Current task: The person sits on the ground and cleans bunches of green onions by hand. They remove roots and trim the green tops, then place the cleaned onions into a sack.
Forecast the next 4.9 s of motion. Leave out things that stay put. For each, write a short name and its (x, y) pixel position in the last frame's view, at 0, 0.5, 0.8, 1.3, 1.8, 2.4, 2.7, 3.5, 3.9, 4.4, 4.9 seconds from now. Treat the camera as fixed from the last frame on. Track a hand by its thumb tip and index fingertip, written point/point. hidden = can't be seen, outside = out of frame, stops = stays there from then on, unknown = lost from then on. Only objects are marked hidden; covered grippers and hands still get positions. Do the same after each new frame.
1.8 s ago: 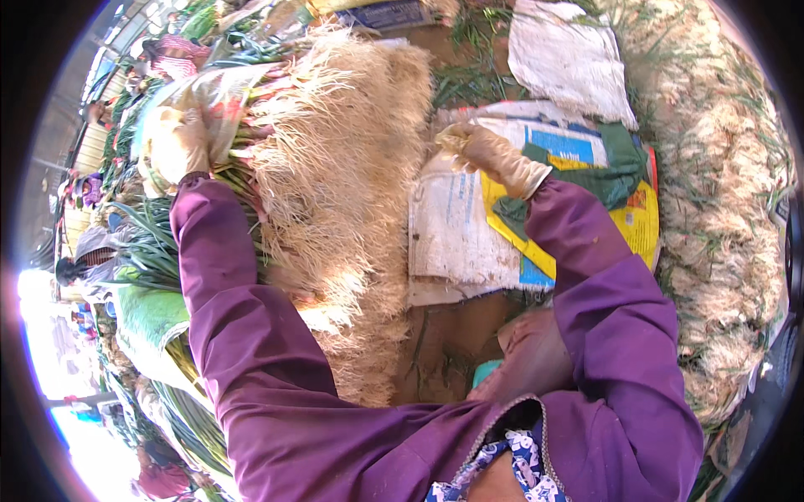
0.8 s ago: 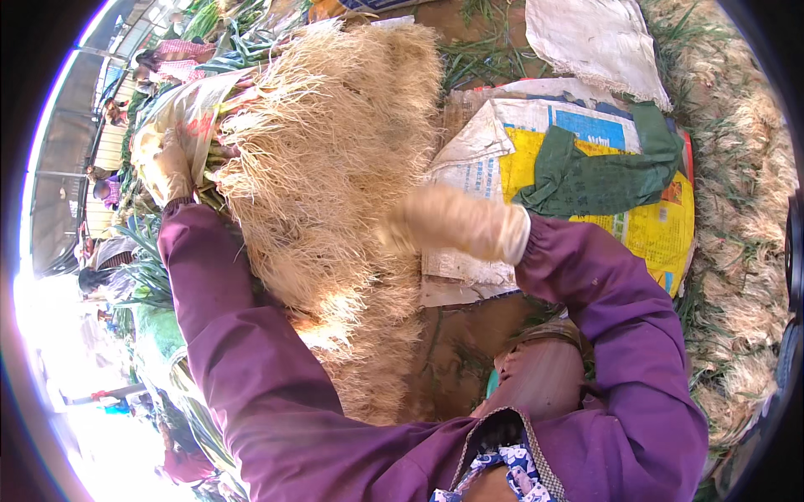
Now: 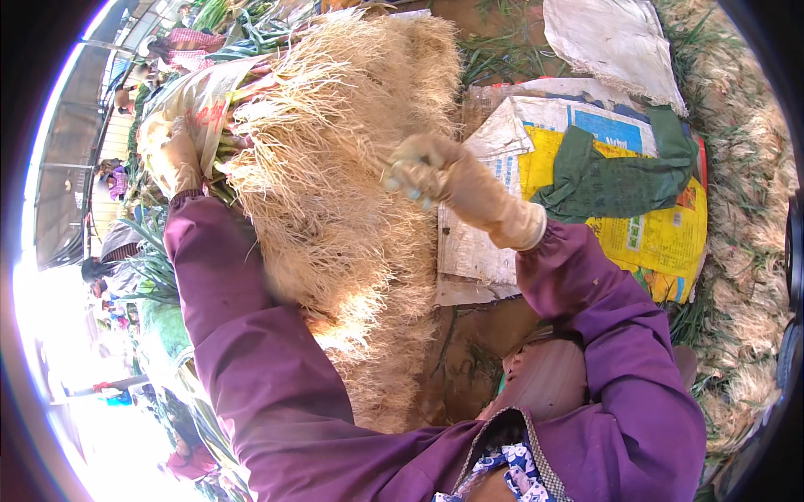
pale woven sack with red print: (199, 110) (198, 112) (198, 99) (198, 77) (214, 19) stops
single green onion: hidden hidden hidden hidden hidden hidden hidden (386, 74) (393, 82) (371, 84) (353, 50)
left hand: (184, 111)/(161, 115) (190, 106)/(167, 110) (197, 101)/(172, 105) (203, 90)/(166, 80) (310, 115)/(293, 66) (316, 108)/(289, 69) (307, 106)/(281, 55) (316, 93)/(284, 58) (356, 75)/(327, 29) (344, 42)/(326, 42) (322, 42)/(313, 36)
right hand: (404, 170)/(397, 176) (398, 177)/(402, 160) (320, 118)/(318, 98) (375, 124)/(372, 138) (400, 123)/(399, 120) (428, 227)/(420, 215) (398, 100)/(406, 81) (419, 230)/(413, 228) (469, 156)/(474, 131) (449, 166)/(447, 178) (438, 112)/(437, 120)

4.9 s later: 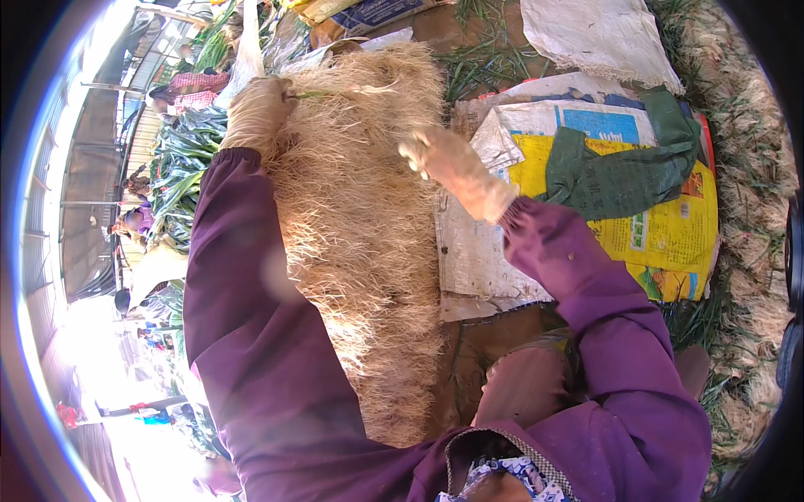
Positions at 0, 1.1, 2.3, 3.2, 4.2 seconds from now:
left hand: (291, 100)/(284, 94) (297, 115)/(274, 97) (514, 220)/(528, 208) unknown
right hand: (402, 149)/(405, 155) (467, 167)/(465, 146) unknown

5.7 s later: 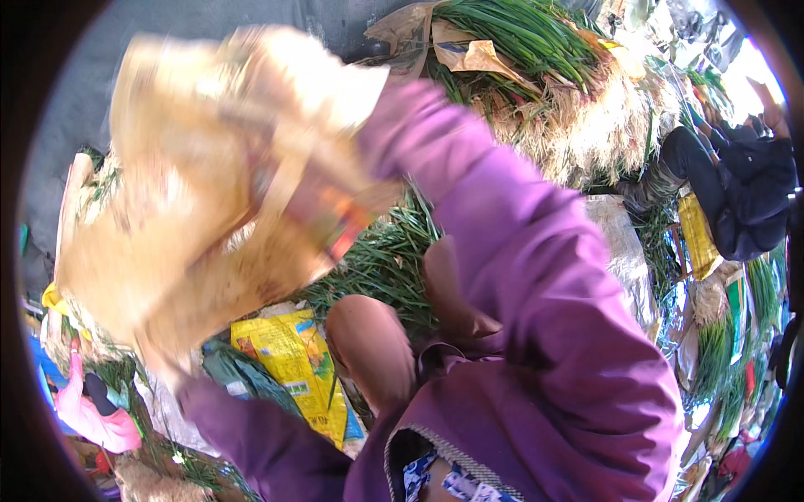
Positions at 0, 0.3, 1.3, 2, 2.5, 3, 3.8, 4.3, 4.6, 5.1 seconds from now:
empty brown sack: (232, 201) (237, 326) (277, 351) stops
heap of trimmed green leaves: (383, 257) (383, 257) (383, 257) (395, 271) (379, 278) (446, 159) (609, 294) hidden hidden hidden
small bunch of green onions: hidden hidden hidden hidden hidden hidden hidden (524, 67) (542, 76) (463, 143)
left hand: (139, 334)/(145, 316) (235, 455)/(240, 450) (273, 482)/(262, 489) (354, 349)/(352, 345) (341, 326)/(336, 319) (446, 212)/(442, 195) (574, 210)/(568, 196) (496, 172)/(497, 166) (515, 141)/(520, 145) (460, 154)/(470, 161)
right hand: (203, 145)/(201, 129) (217, 255)/(215, 247) (445, 177)/(440, 172) (441, 248)/(460, 227) (427, 269)/(434, 272) (520, 215)/(525, 222) (617, 225)/(627, 209) (531, 76)/(536, 62) (554, 99)/(554, 100) (488, 132)/(482, 134)

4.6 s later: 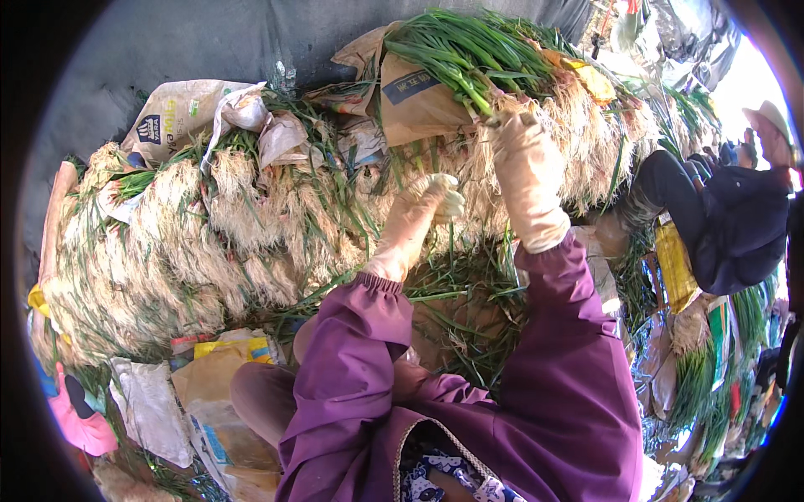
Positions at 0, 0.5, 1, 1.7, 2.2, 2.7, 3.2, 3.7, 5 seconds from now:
small bunch of green onions: (484, 105) (398, 183) (396, 170) (372, 160) (423, 161) (396, 159) (396, 157) (396, 163) (379, 153)
left hand: (442, 185)/(453, 187) (395, 195)/(405, 202) (395, 182)/(403, 193) (383, 161)/(397, 166) (426, 168)/(440, 177) (404, 167)/(415, 176) (406, 161)/(413, 174) (412, 160)/(418, 168) (384, 158)/(398, 152)
right hand: (495, 132)/(499, 133) (425, 170)/(420, 172) (447, 240)/(445, 236) (481, 144)/(490, 133) (447, 182)/(459, 176) (437, 148)/(442, 142) (450, 207)/(441, 197) (507, 126)/(514, 124) (465, 130)/(470, 127)

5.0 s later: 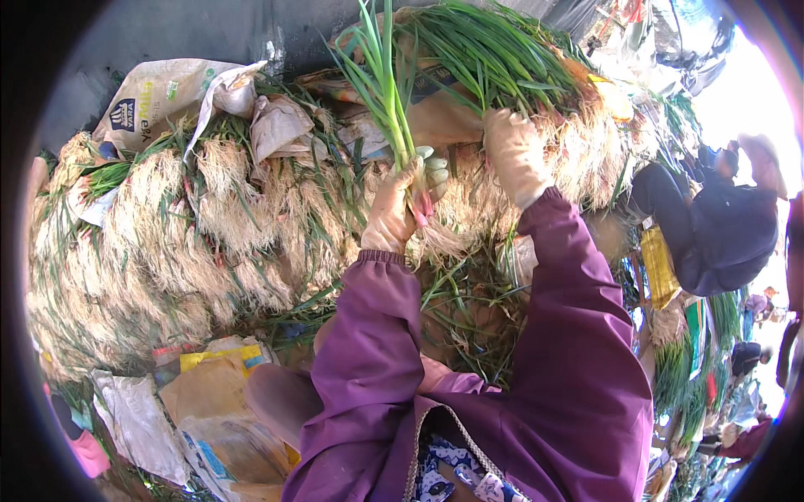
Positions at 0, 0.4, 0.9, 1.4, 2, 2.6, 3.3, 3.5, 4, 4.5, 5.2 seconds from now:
small bunch of green onions: (404, 153) (405, 154) (427, 171) (407, 174) (346, 152) (358, 176) (360, 205) (337, 200) (331, 185) (389, 159) (420, 164)
left hand: (412, 160)/(424, 152) (414, 159)/(426, 157) (443, 173)/(442, 175) (428, 178)/(431, 177) (348, 155)/(365, 150) (387, 188)/(386, 191) (387, 217)/(384, 216) (361, 211)/(360, 202) (343, 190)/(348, 191) (400, 154)/(412, 156) (449, 164)/(450, 162)
right hand: (489, 133)/(494, 131) (494, 135)/(507, 126) (463, 194)/(470, 191) (428, 136)/(423, 134) (444, 190)/(446, 179) (423, 194)/(426, 191) (406, 180)/(397, 179) (425, 226)/(423, 231) (437, 234)/(430, 224) (523, 137)/(525, 127) (492, 148)/(492, 137)

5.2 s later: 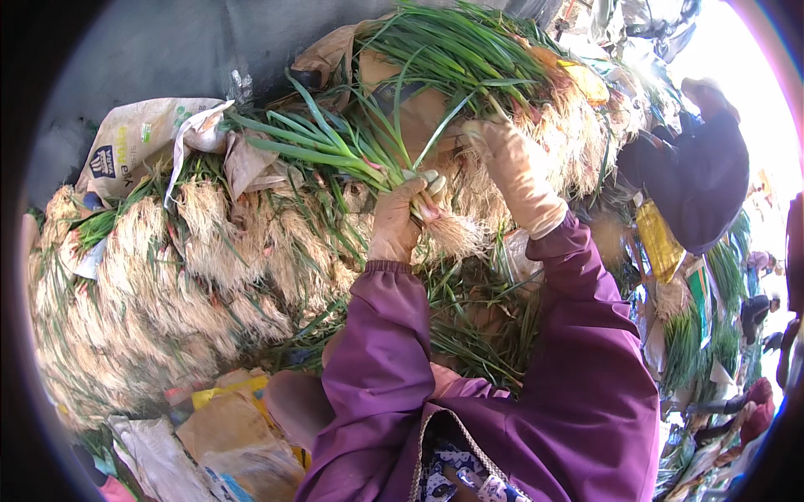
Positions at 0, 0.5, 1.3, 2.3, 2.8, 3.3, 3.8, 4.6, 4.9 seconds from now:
small bunch of green onions: (394, 181) (391, 179) (394, 172) (396, 189) (382, 175) (371, 177) (383, 182) (419, 209) (413, 206)
left hand: (424, 177)/(425, 174) (422, 191)/(421, 187) (408, 171)/(417, 161) (411, 191)/(418, 181) (403, 176)/(407, 168) (392, 174)/(398, 167) (410, 180)/(411, 179) (443, 222)/(447, 210) (433, 215)/(443, 212)
right hand: (465, 154)/(464, 142) (424, 184)/(421, 170) (513, 121)/(515, 117) (523, 131)/(485, 112) (492, 130)/(496, 128) (489, 174)/(492, 166) (480, 180)/(472, 169) (464, 170)/(454, 177) (455, 164)/(445, 177)

